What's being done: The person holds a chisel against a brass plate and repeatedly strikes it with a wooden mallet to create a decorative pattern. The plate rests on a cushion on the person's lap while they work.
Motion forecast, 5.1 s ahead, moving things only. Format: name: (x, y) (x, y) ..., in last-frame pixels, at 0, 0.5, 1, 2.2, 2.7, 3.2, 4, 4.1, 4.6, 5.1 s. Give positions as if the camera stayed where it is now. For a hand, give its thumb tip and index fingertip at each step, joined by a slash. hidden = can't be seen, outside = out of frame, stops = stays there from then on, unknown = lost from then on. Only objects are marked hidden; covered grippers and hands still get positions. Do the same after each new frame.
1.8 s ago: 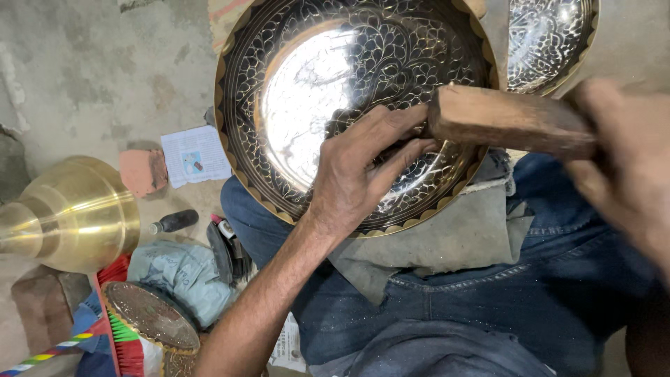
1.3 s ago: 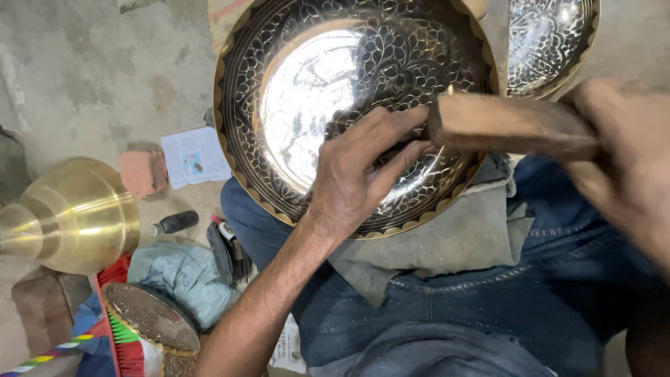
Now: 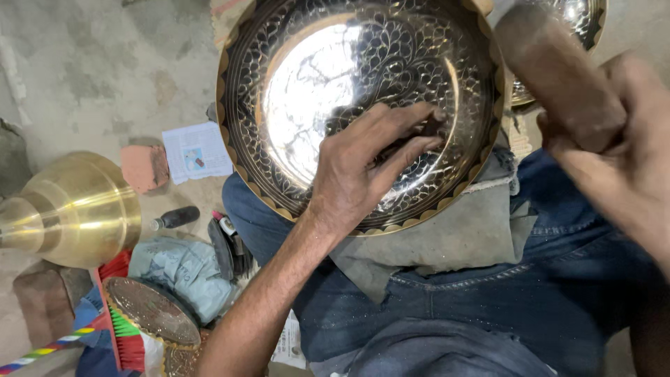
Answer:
wooden block mallet: (562, 79) (550, 89) (509, 121) (555, 69) (546, 93) (553, 93) (553, 101) (525, 121) (557, 100) (520, 123)
small metal chisel: (429, 125) (432, 124) (426, 132) (423, 113) (425, 113) (428, 116) (432, 118) (429, 123) (434, 120) (405, 125)
left hand: (426, 144)/(426, 106) (428, 150)/(427, 111) (429, 147)/(433, 113) (422, 139)/(420, 103) (420, 141)/(417, 102) (421, 143)/(422, 103) (425, 145)/(431, 102) (425, 147)/(429, 103) (426, 147)/(430, 103) (407, 144)/(408, 110)
right hand: (551, 139)/(582, 105) (544, 144)/(557, 104) (571, 165)/(572, 129) (555, 129)/(578, 81) (563, 132)/(582, 78) (557, 143)/(585, 93) (559, 151)/(598, 93) (561, 154)/(575, 125) (550, 158)/(587, 106) (544, 148)/(554, 112)

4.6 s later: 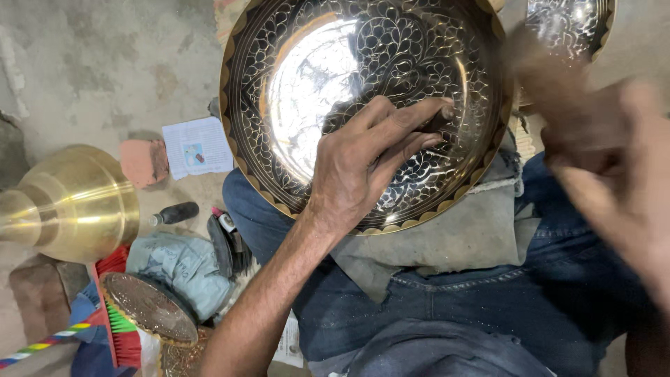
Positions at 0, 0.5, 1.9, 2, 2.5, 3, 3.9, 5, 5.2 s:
wooden block mallet: (563, 102) (525, 125) (528, 102) (541, 84) (521, 113) (560, 86) (565, 71) (601, 77) (590, 74)
small metal chisel: (439, 119) (409, 124) (420, 119) (422, 117) (422, 123) (387, 120) (335, 149) (345, 113) (350, 110)
large engraved brass plate: (366, 94) (366, 94) (366, 94) (366, 94) (366, 94) (369, 101) (387, 96) (409, 83) (407, 84)
left hand: (430, 147)/(435, 103) (410, 144)/(412, 109) (419, 140)/(417, 100) (420, 140)/(414, 106) (420, 146)/(416, 103) (394, 141)/(386, 112) (353, 158)/(335, 132) (368, 124)/(345, 98) (371, 124)/(349, 101)
right hand: (554, 160)/(593, 109) (549, 150)/(560, 114) (573, 135)/(578, 89) (571, 137)/(584, 89) (564, 142)/(568, 105) (549, 129)/(579, 94) (542, 104)/(576, 87) (547, 124)/(595, 82) (551, 121)/(609, 61)

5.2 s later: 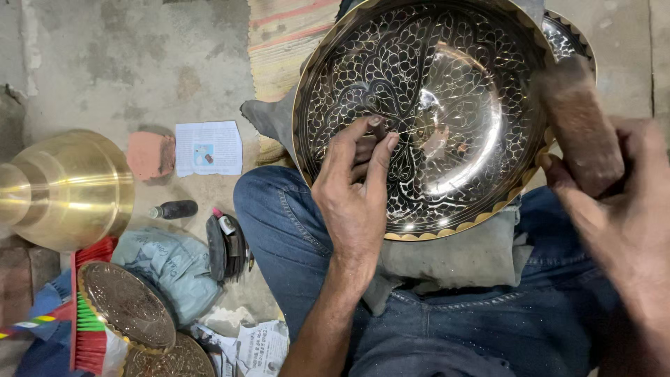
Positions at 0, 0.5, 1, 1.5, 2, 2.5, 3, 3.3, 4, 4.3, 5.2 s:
wooden block mallet: (581, 128) (528, 150) (532, 136) (527, 147) (524, 156) (536, 140) (515, 135) (484, 117) (464, 92) (481, 49) (497, 46)
small metal chisel: (373, 130) (441, 165) (444, 166) (443, 169) (441, 172) (448, 167) (381, 132) (385, 123) (384, 129) (391, 119) (391, 118)
left hand: (390, 144)/(373, 122) (442, 179)/(437, 153) (444, 182)/(444, 157) (441, 184)/(436, 153) (442, 184)/(438, 157) (447, 185)/(444, 157) (396, 148)/(384, 119) (394, 140)/(381, 111) (397, 136)/(380, 111) (396, 136)/(381, 110) (397, 136)/(384, 105)
right hand: (546, 163)/(596, 119) (561, 183)/(566, 120) (571, 165)/(574, 114) (573, 169)/(577, 145) (568, 175)/(571, 145) (578, 185)/(582, 152) (557, 172)/(557, 112) (542, 136)/(532, 74) (530, 98)/(524, 49) (516, 86)/(519, 47) (537, 98)/(535, 61)

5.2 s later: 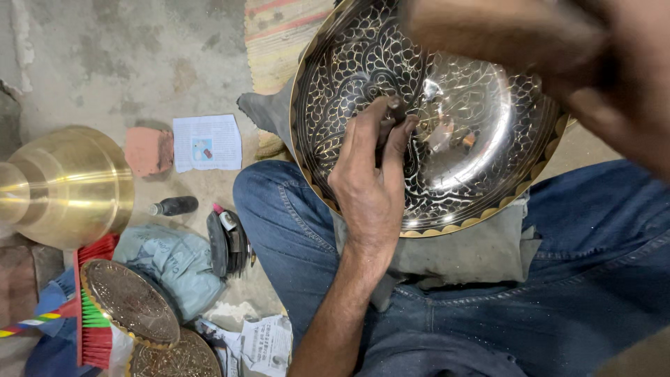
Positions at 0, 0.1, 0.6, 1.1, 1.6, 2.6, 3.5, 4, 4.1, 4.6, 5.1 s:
wooden block mallet: (505, 29) (485, 80) (489, 75) (507, 45) (522, 44) (498, 90) (496, 78) (484, 93) (494, 66) (517, 35) (491, 78)
small metal chisel: (394, 109) (394, 111) (396, 114) (398, 111) (400, 112) (407, 112) (400, 118) (397, 123) (404, 120) stops
left hand: (400, 127)/(385, 95) (397, 130)/(382, 100) (402, 130)/(384, 98) (404, 130)/(389, 100) (401, 130)/(389, 98) (404, 132)/(396, 96) (397, 139)/(387, 110) (399, 134)/(386, 114) (408, 137)/(395, 113) (405, 136)/(393, 111) (404, 139)/(393, 106)
right hand: (546, 85)/(545, 45) (556, 94)/(557, 51) (540, 97)/(540, 49) (526, 106)/(523, 51) (556, 117)/(553, 77) (551, 117)/(550, 77) (557, 99)/(547, 44) (543, 107)/(548, 53) (546, 99)/(563, 53) (546, 103)/(553, 47) (557, 108)/(558, 73)

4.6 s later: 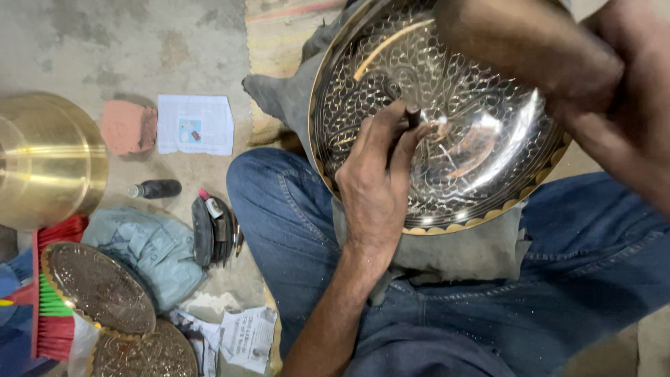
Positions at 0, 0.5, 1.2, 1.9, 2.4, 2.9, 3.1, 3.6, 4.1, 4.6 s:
wooden block mallet: (529, 44) (496, 84) (497, 102) (497, 106) (497, 106) (634, 51) (502, 102) (531, 68) (511, 87) (510, 88)
right hand: (548, 113)/(561, 59) (554, 119)/(560, 86) (557, 128)/(562, 88) (563, 139)/(560, 102) (573, 141)/(573, 112) (577, 91)/(565, 85) (555, 130)/(553, 110) (562, 112)/(576, 68) (549, 132)/(548, 84) (551, 122)/(564, 83)

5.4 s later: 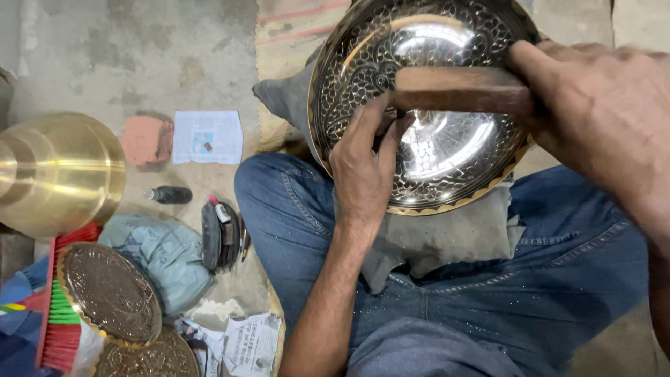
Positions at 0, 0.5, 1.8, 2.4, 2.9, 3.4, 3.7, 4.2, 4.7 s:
wooden block mallet: (466, 90) (462, 76) (483, 30) (471, 47) (458, 82) (461, 80) (460, 81) (479, 50) (477, 82)
small metal chisel: (398, 111) (397, 102) (397, 99) (395, 100) (396, 107) (397, 104) (397, 104) (398, 100) (371, 111)
left hand: (403, 123)/(390, 92) (399, 117)/(389, 89) (403, 117)/(391, 91) (401, 117)/(389, 91) (402, 118)/(388, 91) (395, 116)/(388, 88) (401, 117)/(389, 90) (401, 118)/(390, 91) (382, 122)/(369, 98)
right hand: (524, 107)/(530, 70) (510, 102)/(536, 75) (527, 84)/(550, 56) (512, 105)/(528, 62) (515, 97)/(525, 59) (522, 94)/(539, 66) (520, 97)/(537, 74) (506, 108)/(519, 70) (518, 115)/(529, 70)

